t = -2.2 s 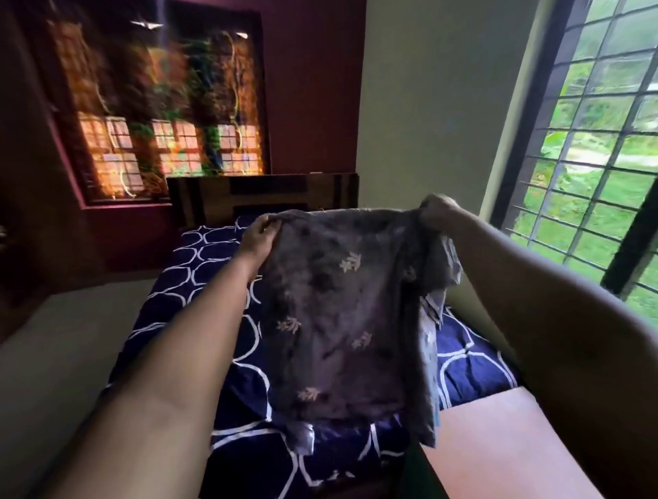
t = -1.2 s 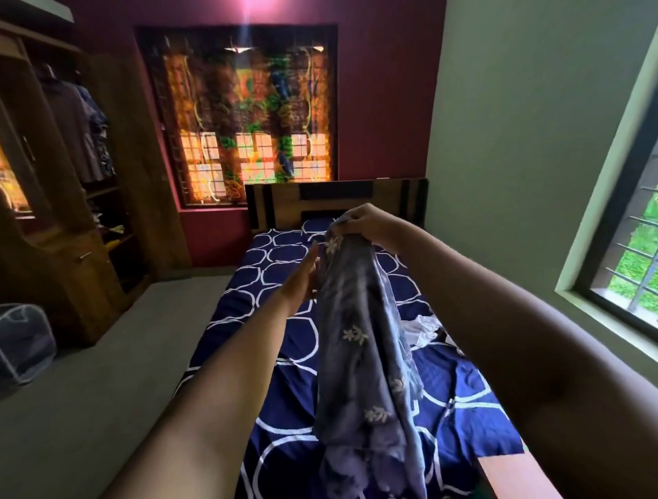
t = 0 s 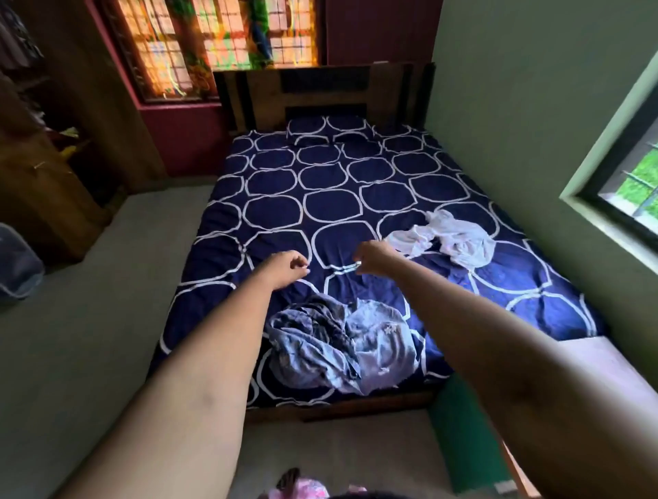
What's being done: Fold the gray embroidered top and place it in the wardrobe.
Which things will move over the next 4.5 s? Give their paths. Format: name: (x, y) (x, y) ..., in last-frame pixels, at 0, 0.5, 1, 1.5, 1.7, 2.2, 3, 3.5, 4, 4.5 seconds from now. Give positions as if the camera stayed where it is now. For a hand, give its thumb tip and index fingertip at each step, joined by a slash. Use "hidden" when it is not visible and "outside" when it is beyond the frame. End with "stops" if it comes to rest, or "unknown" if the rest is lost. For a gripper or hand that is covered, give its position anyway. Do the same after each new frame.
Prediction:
gray embroidered top: (342, 345) (323, 308) (322, 306) (301, 280) (288, 226) (307, 128) (336, 94) (346, 116) (354, 104) (353, 129)
left hand: (306, 277)/(305, 273) (292, 331)/(299, 330) (291, 344)/(293, 335) (297, 284)/(295, 284) (306, 231)/(303, 229) (317, 79)/(312, 78) (342, 70)/(339, 75) (296, 185)/(312, 224) (310, 153)/(318, 159) (276, 122)/(267, 121)
right hand: (358, 270)/(357, 263) (341, 319)/(336, 317) (315, 352)/(313, 350) (315, 296)/(316, 299) (323, 238)/(328, 240) (373, 130)/(376, 129) (346, 66)/(342, 76) (356, 44)/(348, 48) (385, 33)/(380, 42) (421, 93)/(420, 96)

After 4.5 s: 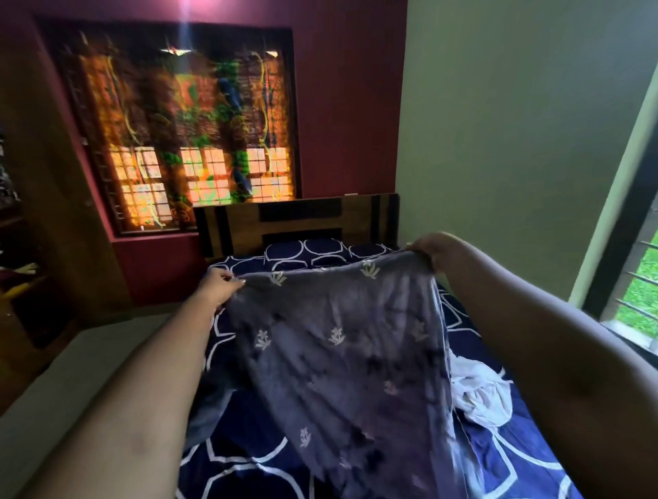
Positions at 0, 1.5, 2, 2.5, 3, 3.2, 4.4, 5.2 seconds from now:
gray embroidered top: (344, 365) (296, 488) outside outside (309, 476) (312, 474) (303, 492) (298, 479)
left hand: (244, 283)/(234, 280) outside outside outside (261, 442)/(266, 430) (269, 418)/(280, 399) (276, 466)/(271, 462) (236, 453)/(238, 452)
right hand: (407, 251)/(407, 257) outside unknown

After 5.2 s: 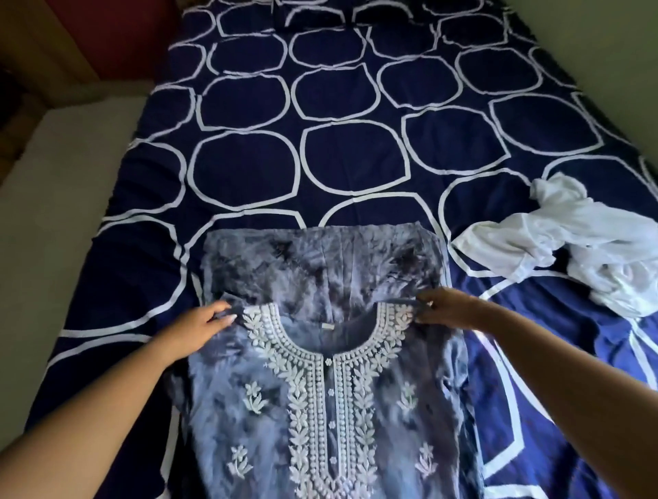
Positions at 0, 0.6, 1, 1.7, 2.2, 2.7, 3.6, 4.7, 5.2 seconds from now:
gray embroidered top: (329, 365) (323, 339) (328, 353) (329, 367) (324, 372) (320, 374) (325, 362) stops
left hand: (234, 317)/(238, 316) (275, 296)/(252, 267) (218, 469)/(198, 457) outside (160, 397)/(166, 391) (223, 313)/(230, 329) (185, 276)/(193, 280) (245, 342)/(251, 341) (262, 291)/(270, 297)
right hand: (417, 319)/(418, 317) (363, 301)/(373, 266) (414, 442)/(441, 420) (401, 497)/(419, 451) outside (221, 355)/(244, 315) (235, 353)/(251, 319) (333, 332)/(318, 315) (336, 358)/(366, 327)

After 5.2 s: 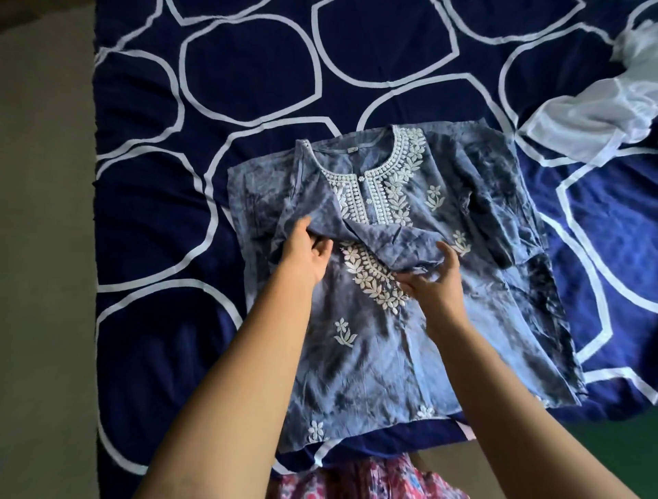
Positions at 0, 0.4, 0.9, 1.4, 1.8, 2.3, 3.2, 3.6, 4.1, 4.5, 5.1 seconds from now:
gray embroidered top: (396, 283) (398, 283) (399, 281) (399, 281) (398, 279) (399, 278) (397, 281) (402, 281) (400, 267) (426, 264) (408, 269)
left hand: (313, 216)/(323, 222) (298, 220)/(309, 223) (290, 226)/(289, 228) (290, 227)/(288, 229) (295, 233)/(284, 229) (296, 240)/(285, 235) (317, 226)/(334, 212) (367, 210)/(369, 183) (467, 221)/(454, 193) (419, 200)/(435, 211) (405, 255)/(393, 233)
right hand: (408, 278)/(437, 241) (417, 269)/(418, 258) (423, 275)/(434, 271) (434, 252)/(424, 262) (414, 295)/(425, 289) (405, 300)/(395, 266) (422, 316)/(423, 318) (516, 275)/(520, 275) (539, 227)/(543, 222) (484, 259)/(474, 252) (434, 330)/(416, 293)

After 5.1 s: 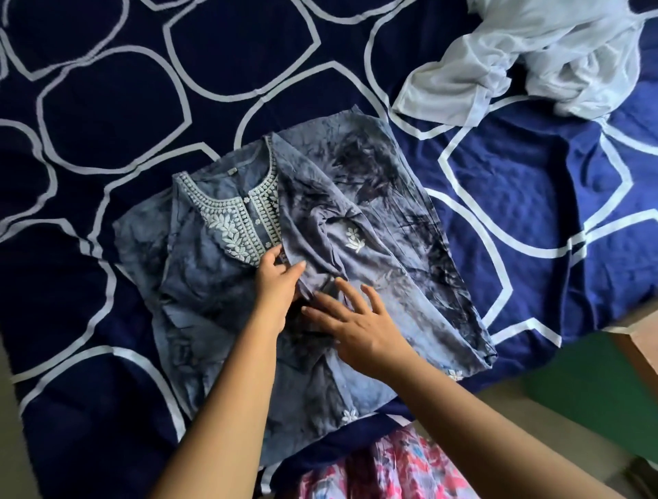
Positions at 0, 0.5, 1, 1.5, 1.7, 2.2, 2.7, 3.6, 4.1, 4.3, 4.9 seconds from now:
gray embroidered top: (306, 280) (302, 286) (305, 292) (304, 293) (307, 289) (298, 292) (298, 290) (345, 266) (374, 250) (378, 244) (363, 246)
left hand: (303, 266)/(288, 247) (308, 290)/(281, 277) (285, 336)/(263, 287) (137, 327)/(120, 319) (121, 300)/(116, 291) (125, 241)/(97, 238) (145, 236)/(136, 215) (275, 112)/(270, 97) (378, 103)/(368, 87) (387, 109)/(386, 86) (380, 321)/(363, 288)
right hand: (343, 333)/(315, 303) (329, 362)/(328, 344) (331, 326)/(329, 321) (257, 493)/(245, 461) outside/(205, 493) (224, 497)/(208, 484) (222, 487)/(211, 466) (422, 383)/(405, 333) (471, 360)/(470, 311) (461, 352)/(453, 322) (430, 323)/(438, 289)

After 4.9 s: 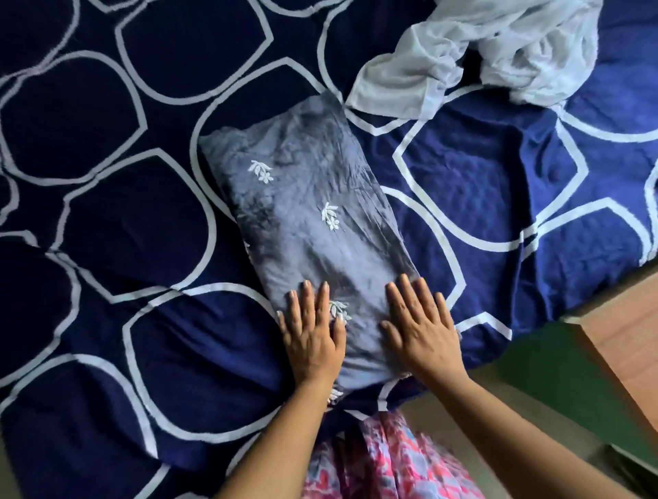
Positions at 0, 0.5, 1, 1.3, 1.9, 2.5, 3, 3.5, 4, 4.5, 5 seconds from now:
gray embroidered top: (319, 247) (324, 252) (337, 319) (353, 375) (332, 296) (325, 269) (325, 271) (325, 271) (353, 373) (348, 347) (331, 310)
left hand: (338, 320)/(321, 288) (323, 347)/(291, 337) (324, 441)/(298, 420) outside/(303, 477) (250, 313)/(267, 315) (327, 312)/(306, 284) (321, 317)/(292, 279) (292, 378)/(295, 326) (313, 481)/(316, 435) (261, 345)/(262, 335) (232, 302)/(243, 309)
right hand: (385, 320)/(394, 285) (413, 325)/(435, 318) (430, 416)/(430, 411) (459, 468)/(463, 434) (396, 269)/(395, 281) (344, 312)/(336, 274) (363, 316)/(359, 266) (410, 331)/(388, 303) (445, 422)/(434, 411) (413, 294)/(408, 288) (395, 268)/(391, 254)

